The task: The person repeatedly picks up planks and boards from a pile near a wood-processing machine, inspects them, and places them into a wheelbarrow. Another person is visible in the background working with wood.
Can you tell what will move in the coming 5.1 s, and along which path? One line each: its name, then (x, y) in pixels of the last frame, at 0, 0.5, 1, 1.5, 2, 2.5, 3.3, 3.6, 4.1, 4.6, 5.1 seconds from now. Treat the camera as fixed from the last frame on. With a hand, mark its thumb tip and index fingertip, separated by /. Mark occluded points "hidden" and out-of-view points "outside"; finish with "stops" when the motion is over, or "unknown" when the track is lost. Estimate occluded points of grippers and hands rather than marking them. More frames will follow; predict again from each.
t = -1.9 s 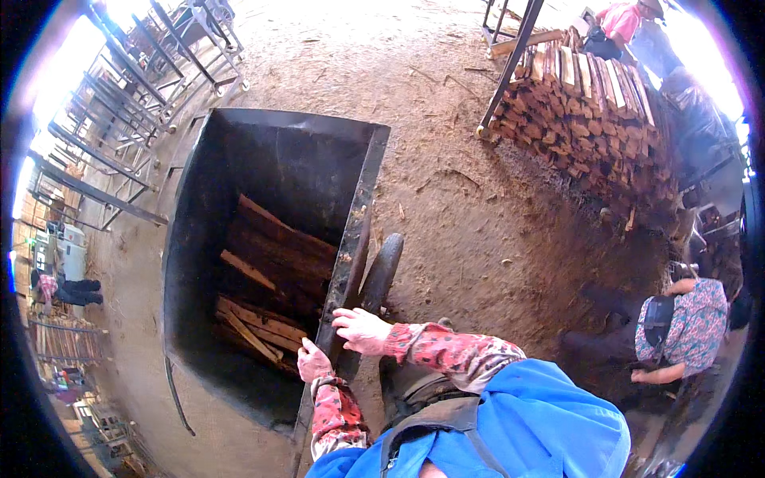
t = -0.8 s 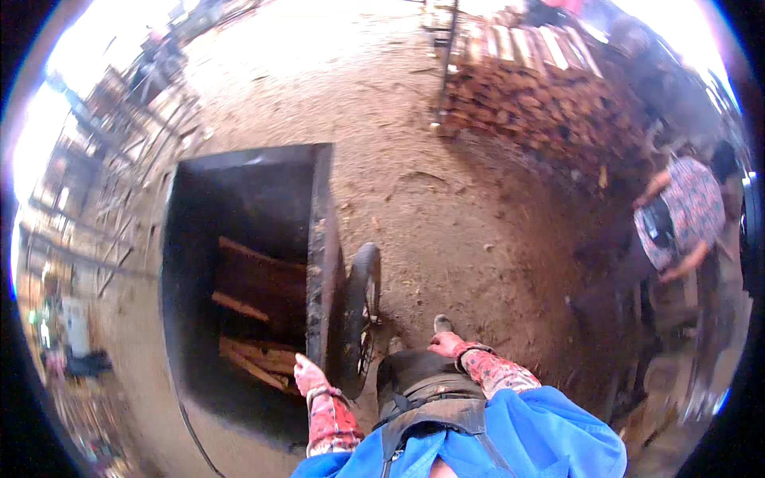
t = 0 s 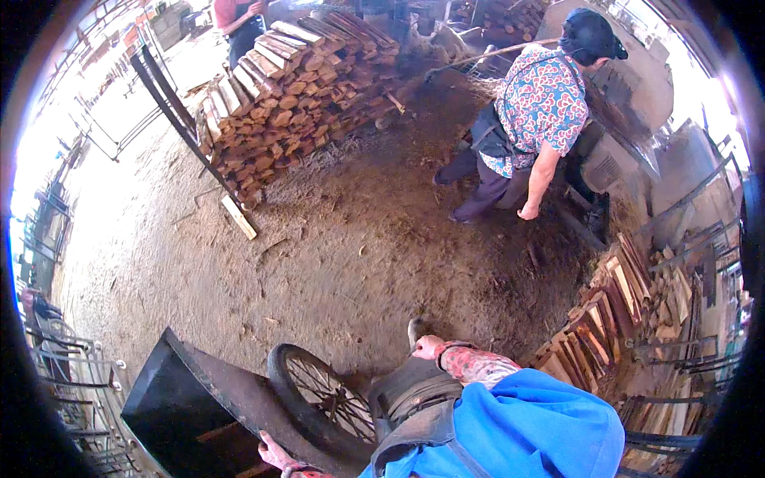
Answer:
left hand: (261, 432)/(263, 439) (250, 413)/(250, 428) (243, 415)/(246, 429) (244, 414)/(243, 429) (267, 425)/(243, 413) (255, 408)/(247, 417) (314, 372)/(295, 365) (363, 338)/(356, 329) (384, 321)/(378, 315) (354, 369)/(351, 370) (354, 334)/(352, 338)
right hand: (413, 356)/(419, 352) (425, 340)/(432, 338) (426, 336)/(432, 334) (416, 343)/(422, 340) (417, 364)/(423, 363) (416, 367)/(421, 366) (433, 363)/(439, 364) (442, 357)/(446, 358) (456, 341)/(457, 344) (461, 346)/(465, 349) (458, 339)/(462, 344)

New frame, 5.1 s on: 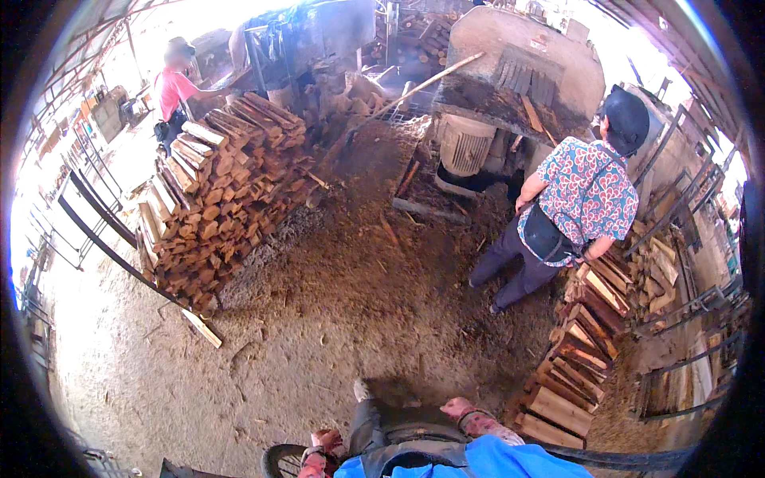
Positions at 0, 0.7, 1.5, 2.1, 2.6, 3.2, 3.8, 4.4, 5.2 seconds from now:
left hand: (335, 430)/(336, 433) (316, 418)/(316, 415) (338, 372)/(344, 379) (333, 363)/(333, 363) (341, 271)/(340, 277) (350, 272)/(350, 277) (349, 230)/(348, 235) (358, 208)/(358, 213) (389, 220)/(389, 223)
right hand: (439, 410)/(445, 412) (408, 386)/(414, 388) (437, 364)/(441, 366) (450, 334)/(454, 341) (449, 307)/(451, 312) (445, 268)/(448, 273) (439, 240)/(443, 246) (413, 224)/(414, 227) (401, 245)/(405, 247)

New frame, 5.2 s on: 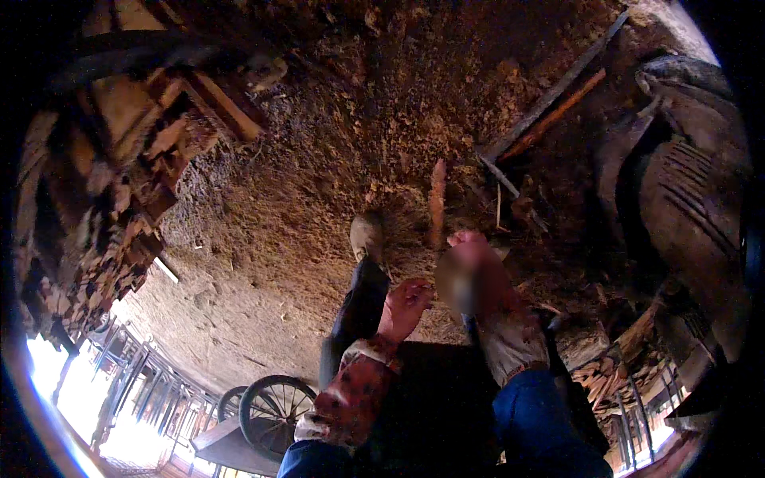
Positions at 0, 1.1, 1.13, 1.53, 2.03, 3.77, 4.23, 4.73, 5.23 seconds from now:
rough brown bark strip: (438, 203) (550, 145) (544, 153) (522, 150) (546, 197) (605, 188) (575, 273) hidden hidden
thin reddish wood strip: (555, 114) (555, 114) (555, 114) (553, 113) (610, 162) (640, 153) (604, 143) hidden hidden
left hand: (431, 292)/(430, 283) (453, 264)/(452, 254) (453, 263)/(453, 253) (450, 258)/(448, 249) (452, 254)/(452, 247) (421, 269)/(422, 265) (472, 333)/(474, 317) (450, 385)/(444, 372) (451, 387)/(448, 382)
right hand: (451, 234)/(458, 228) (559, 133)/(561, 134) (556, 129)/(558, 132) (524, 115)/(532, 120) (572, 178)/(576, 173) (610, 238)/(622, 228) (558, 353)/(594, 325) unknown

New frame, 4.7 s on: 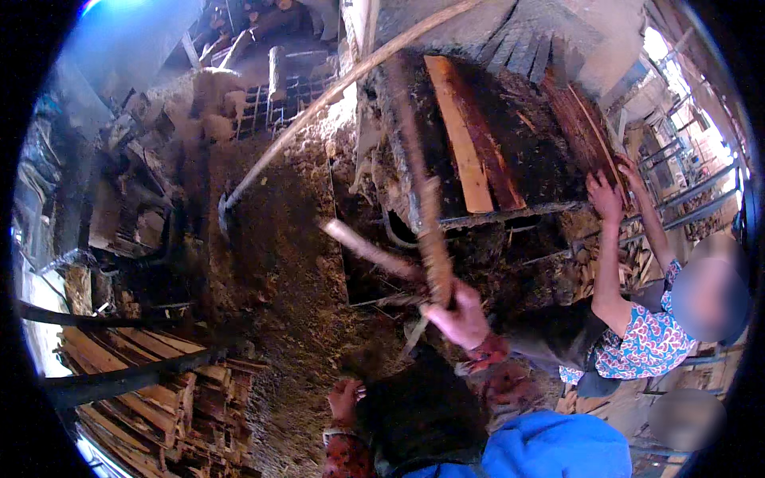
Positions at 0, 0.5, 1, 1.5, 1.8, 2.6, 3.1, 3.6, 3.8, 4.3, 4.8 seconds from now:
rough brown bark strip: (388, 259) (550, 62) (448, 106) (466, 127) (466, 127) (456, 113) (444, 144) (469, 141) (466, 144) (447, 142) (443, 141)
thin reddish wood strip: (418, 179) (573, 56) (481, 112) (470, 104) (481, 105) (477, 106) (469, 138) (478, 143) (479, 146) (465, 150) (463, 119)
pale wooden plank: (460, 137) (460, 137) (460, 137) (460, 137) (460, 137) (458, 144) (449, 175) (456, 147) (451, 143) (426, 140) (421, 135)
dark reddish bark slab: (488, 137) (488, 137) (488, 137) (488, 137) (488, 137) (469, 122) (454, 136) (460, 130) (455, 126) (434, 122) (429, 114)
left hand: (352, 380)/(354, 380) (352, 381)/(355, 382) (367, 355)/(368, 355) (418, 279)/(410, 277) (453, 191)/(440, 191) (464, 161)/(437, 157) (468, 200)/(442, 208) (480, 195)/(448, 194) (472, 193)/(441, 188) (453, 186)/(418, 181) (457, 183)/(415, 176)
right hand: (426, 307)/(428, 284) (548, 98)/(547, 98) (461, 146)/(480, 132) (511, 159)/(521, 141) (508, 156)/(509, 145) (486, 172)/(493, 155) (487, 233)/(495, 210) (485, 236)/(489, 214) (480, 240)/(489, 213) (480, 215)/(487, 188) (482, 146)/(488, 142)

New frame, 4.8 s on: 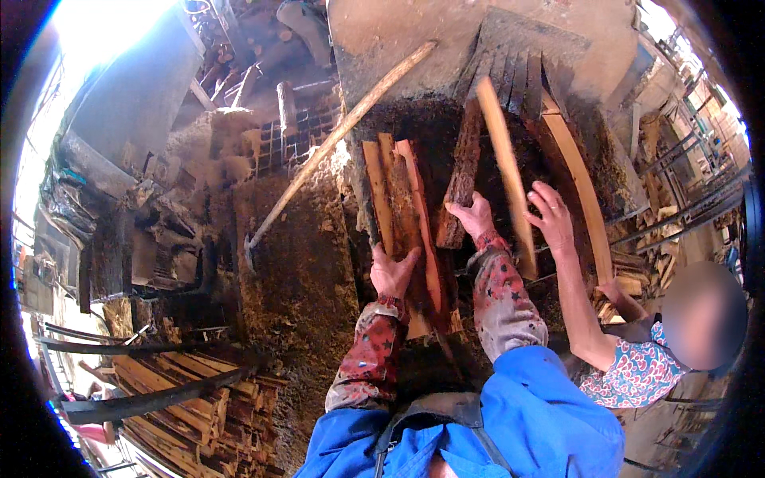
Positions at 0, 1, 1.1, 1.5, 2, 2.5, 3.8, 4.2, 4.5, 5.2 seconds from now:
narrow dark bark slab: (461, 173) (406, 213) (406, 213) (406, 213) (406, 213) (406, 213) (406, 213) (406, 213) (406, 213) hidden
smooth pale wooden plank: (507, 173) (507, 173) (475, 176) (462, 190) (432, 213) (430, 215) (436, 229) stops
wide reddish bark slab: hidden hidden hidden hidden hidden hidden (448, 163) (479, 202) (444, 217) (407, 235)
orange-brown bark slab: hidden hidden hidden hidden hidden hidden hidden (566, 195) (566, 195) (580, 217)
right hand: (447, 205)/(459, 194) (477, 235)/(490, 216) (489, 230)/(505, 206) (469, 254)/(482, 231) (438, 291)/(454, 265) (437, 292)/(453, 265) (472, 228)/(481, 208) (490, 256)/(487, 248) (472, 291)/(466, 278) (561, 249)/(584, 229)

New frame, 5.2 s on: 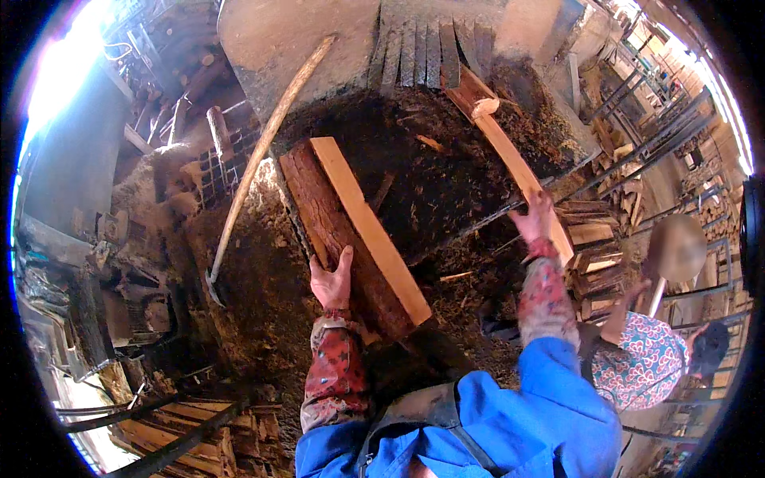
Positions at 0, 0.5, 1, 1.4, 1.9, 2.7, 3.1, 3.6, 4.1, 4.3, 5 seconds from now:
orange-brown bark slab: (524, 179) (514, 181) (467, 215) (378, 197) (352, 223) (365, 228) (365, 228) (365, 228) (365, 228) (381, 227) (394, 226)
bark slab with pale stripe: hidden hidden hidden hidden hidden (408, 184) (411, 183) (417, 205) (355, 229) stops
right hand: (511, 216)/(532, 190) (529, 236)/(538, 209) (477, 275)/(481, 267) (418, 246)/(416, 230) (386, 250)/(391, 224) (402, 264)/(407, 243) (444, 240)/(461, 216) (444, 246)/(456, 232) (404, 286)/(413, 263) (403, 286)/(413, 261) (396, 294)/(409, 264)

